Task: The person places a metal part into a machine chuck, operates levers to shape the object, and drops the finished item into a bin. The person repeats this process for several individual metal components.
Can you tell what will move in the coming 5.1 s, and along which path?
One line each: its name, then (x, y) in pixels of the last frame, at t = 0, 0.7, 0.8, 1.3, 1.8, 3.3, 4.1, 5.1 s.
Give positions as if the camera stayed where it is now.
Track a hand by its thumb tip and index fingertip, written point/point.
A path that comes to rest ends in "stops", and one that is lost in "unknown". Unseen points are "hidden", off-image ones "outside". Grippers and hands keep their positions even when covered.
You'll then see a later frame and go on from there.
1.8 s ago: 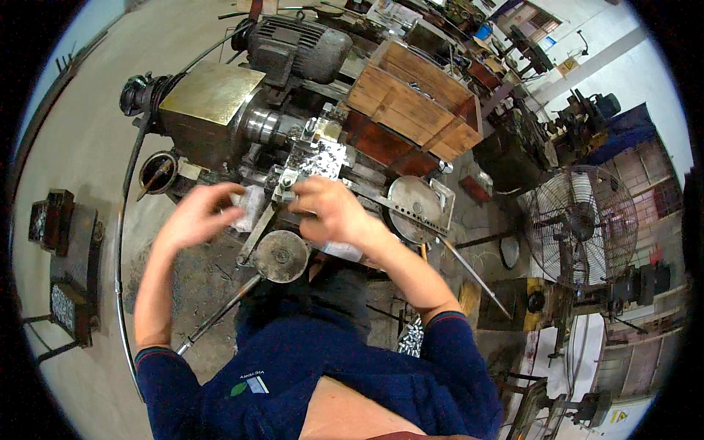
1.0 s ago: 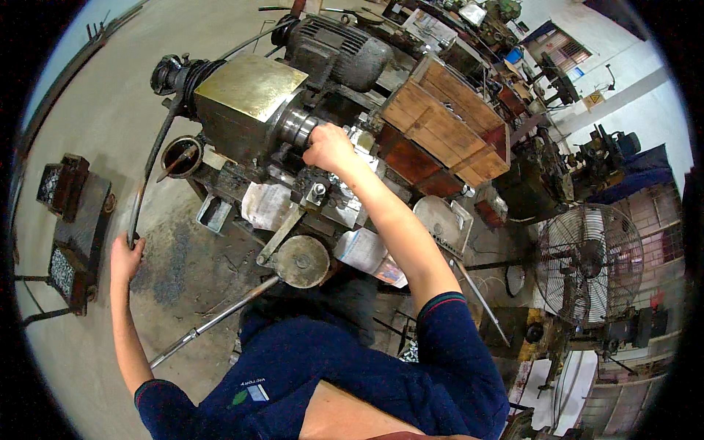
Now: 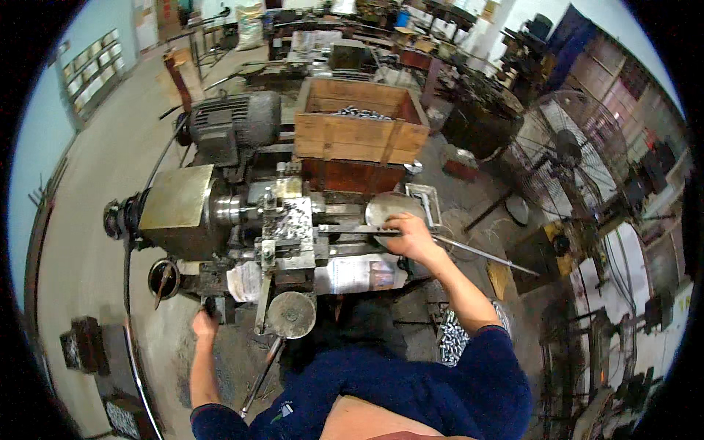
long curved clamping lever: (127, 297) (127, 297) (127, 297) (127, 297) (127, 297) (144, 317) (142, 312) (145, 284)
long steel feed lever: (486, 255) (453, 287) (450, 292) (437, 307) (481, 253) (481, 261) stops
short black control handle: (206, 309) (188, 346) (188, 348) (198, 314) (205, 313) hidden hidden hidden
lathe tool carriage: (290, 228) (285, 225) (284, 225) (281, 226) (276, 232) (292, 226) stops
left hand: (212, 318)/(204, 313) (196, 347)/(192, 345) (196, 348)/(193, 346) (199, 319)/(195, 315) (213, 312)/(206, 317) (166, 354)/(149, 354) (147, 334)/(154, 339) (167, 301)/(160, 288)
right hand: (392, 242)/(385, 226) (459, 309)/(466, 304) (455, 313)/(461, 309) (438, 325)/(442, 323) (477, 254)/(482, 252) (256, 227)/(256, 221) (388, 276)/(388, 261) (436, 304)/(435, 293)

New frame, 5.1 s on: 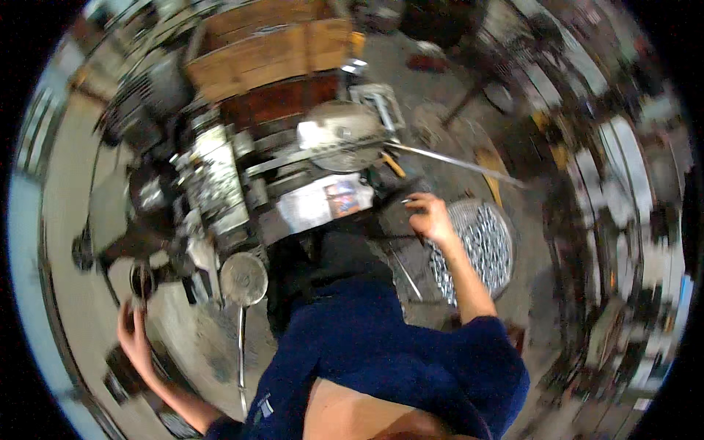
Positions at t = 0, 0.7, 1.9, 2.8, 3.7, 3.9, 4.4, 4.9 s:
long curved clamping lever: (117, 302) (117, 302) (145, 343) (130, 335) stops
long steel feed lever: (456, 162) (456, 162) (456, 162) (456, 162) (415, 229) (412, 229) (456, 171) (465, 155)
short black control handle: hidden hidden hidden (180, 291) (197, 329) (188, 308) (189, 292) (196, 291)
small metal part: (407, 202) (210, 238) (181, 180) stops
left hand: (138, 308)/(131, 297) (210, 240)/(217, 248) (157, 368)/(155, 370) (194, 298)/(191, 290) (203, 327)/(202, 325) (195, 309)/(192, 306) (197, 286)/(190, 291) (203, 294)/(194, 296)
right hand: (412, 222)/(408, 208) (243, 264)/(222, 250) (188, 188)/(184, 179) (359, 163)/(347, 147) (421, 258)/(429, 253) (417, 259)/(425, 251) (464, 179)/(471, 176) (438, 169)/(448, 142)

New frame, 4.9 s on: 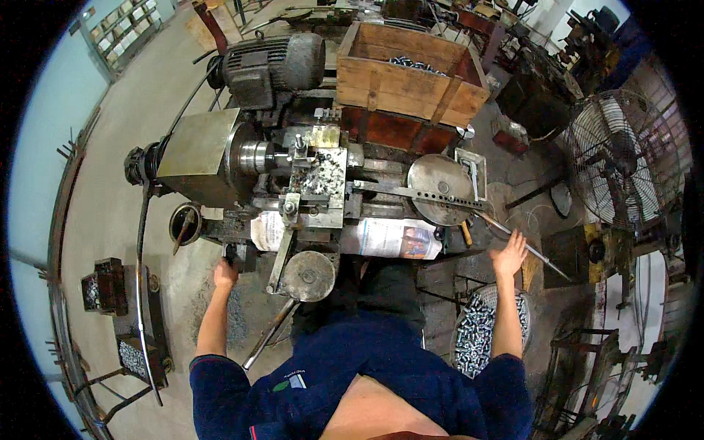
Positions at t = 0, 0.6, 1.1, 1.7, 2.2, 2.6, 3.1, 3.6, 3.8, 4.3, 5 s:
long curved clamping lever: (140, 260) (140, 260) (160, 265) (150, 249) (149, 248) (149, 248) (154, 298) (154, 298) (154, 298) (154, 298) (163, 296)
small metal part: hidden hidden hidden hidden (477, 303) (474, 298) (417, 244) (331, 232) (321, 231) (287, 218) (284, 145)
left hand: (235, 265)/(225, 263) (129, 269)/(127, 270) (174, 296)/(166, 300) (158, 261)/(155, 274) (157, 256)/(157, 268) (156, 256)/(155, 267) (245, 230)/(249, 222) (328, 234)/(323, 252) (313, 226)/(315, 248) (266, 209)/(283, 242) (169, 309)/(163, 304)
right hand: (499, 250)/(517, 230) (281, 179)/(279, 170) (299, 154)/(305, 148) (468, 198)/(469, 179) (479, 308)/(480, 302) (475, 306)/(480, 303) (432, 276)/(426, 253) (340, 272)/(326, 254) (332, 269)/(318, 252) (303, 252)/(282, 243) (289, 174)/(288, 165)

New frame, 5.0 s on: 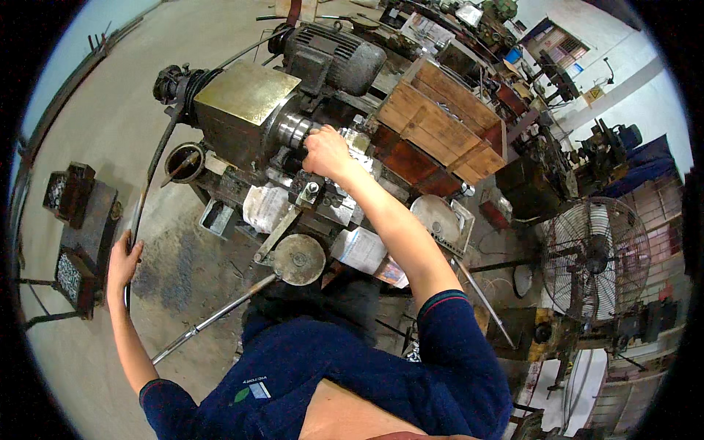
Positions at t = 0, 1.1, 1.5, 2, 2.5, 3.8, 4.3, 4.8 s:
long curved clamping lever: (135, 223) (126, 179) (126, 179) (126, 179) (126, 179) (137, 165) (142, 189) (150, 174)
long steel feed lever: (484, 301) (484, 301) (486, 302) (431, 329) (426, 325) (484, 308) stops
short black control handle: hidden (207, 215) (202, 207) (174, 256) (203, 209) hidden hidden hidden
lathe tool carriage: (347, 185) (347, 185) (347, 185) (337, 175) (335, 172) (345, 180) stops
small metal part: (311, 133) (308, 141) (308, 141) (308, 141) (308, 141) (308, 141) (298, 135) (463, 109)
left hand: (136, 241)/(130, 233) (208, 222)/(202, 214) (199, 216)/(196, 209) (181, 260)/(181, 259) (203, 215)/(199, 204) (136, 159)/(136, 153) (150, 225)/(136, 231) (152, 197)/(151, 201)
right hand: (312, 160)/(315, 152) (410, 224)/(410, 203) (475, 303)/(482, 296) (421, 349)/(427, 349) (415, 348)/(418, 351) (333, 176)/(334, 155) (305, 162)/(306, 155) (445, 145)/(457, 122)

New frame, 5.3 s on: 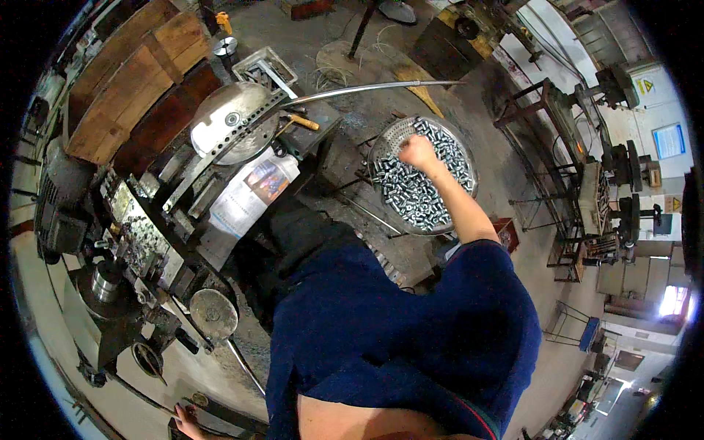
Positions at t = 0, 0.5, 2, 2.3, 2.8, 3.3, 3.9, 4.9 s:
long curved clamping lever: (160, 407) (157, 405) outside outside (182, 416) (174, 421) (166, 410) (166, 410)
long steel feed lever: (372, 86) (372, 86) (372, 86) (372, 86) (372, 86) (372, 86) (372, 86) (355, 182)
short black control handle: hidden hidden hidden hidden hidden hidden (179, 339) (195, 357)
small metal part: hidden (393, 159) (180, 294) (125, 247) (121, 235) (124, 237) (127, 242) (127, 242)
left hand: (174, 404)/(182, 406) (176, 406)/(180, 407) (162, 330)/(174, 332) (157, 388)/(147, 384) (204, 413)/(208, 418) (197, 436)/(196, 439) (193, 347)/(188, 347) (198, 353)/(196, 353)
right hand: (400, 152)/(400, 145) (398, 169)/(401, 163) (198, 329)/(179, 334) (144, 280)/(134, 278) (132, 264)/(125, 255) (127, 265)/(123, 257) (273, 123)/(259, 110) (374, 212)/(378, 208)

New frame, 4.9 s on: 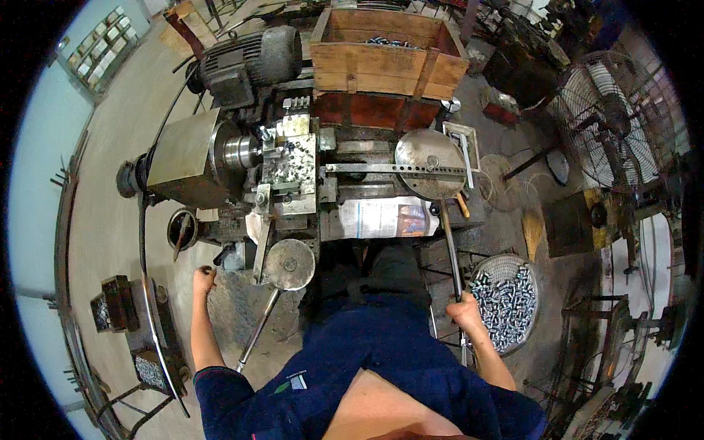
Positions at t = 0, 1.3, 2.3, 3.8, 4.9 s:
long curved clamping lever: (143, 271) hidden (142, 278) (146, 251) (177, 276)
long steel feed lever: (455, 275) (525, 232) (516, 225) stops
small metal part: hidden hidden hidden (507, 285) (289, 228)
left hand: (214, 270)/(212, 268) (256, 228)/(246, 221) (141, 305)/(140, 312) (160, 274)/(163, 287) (273, 221)/(274, 220)
right hand: (449, 306)/(452, 306) (494, 219)/(507, 212) (260, 172)/(258, 162) (503, 289)/(505, 287) (311, 276)/(312, 256)

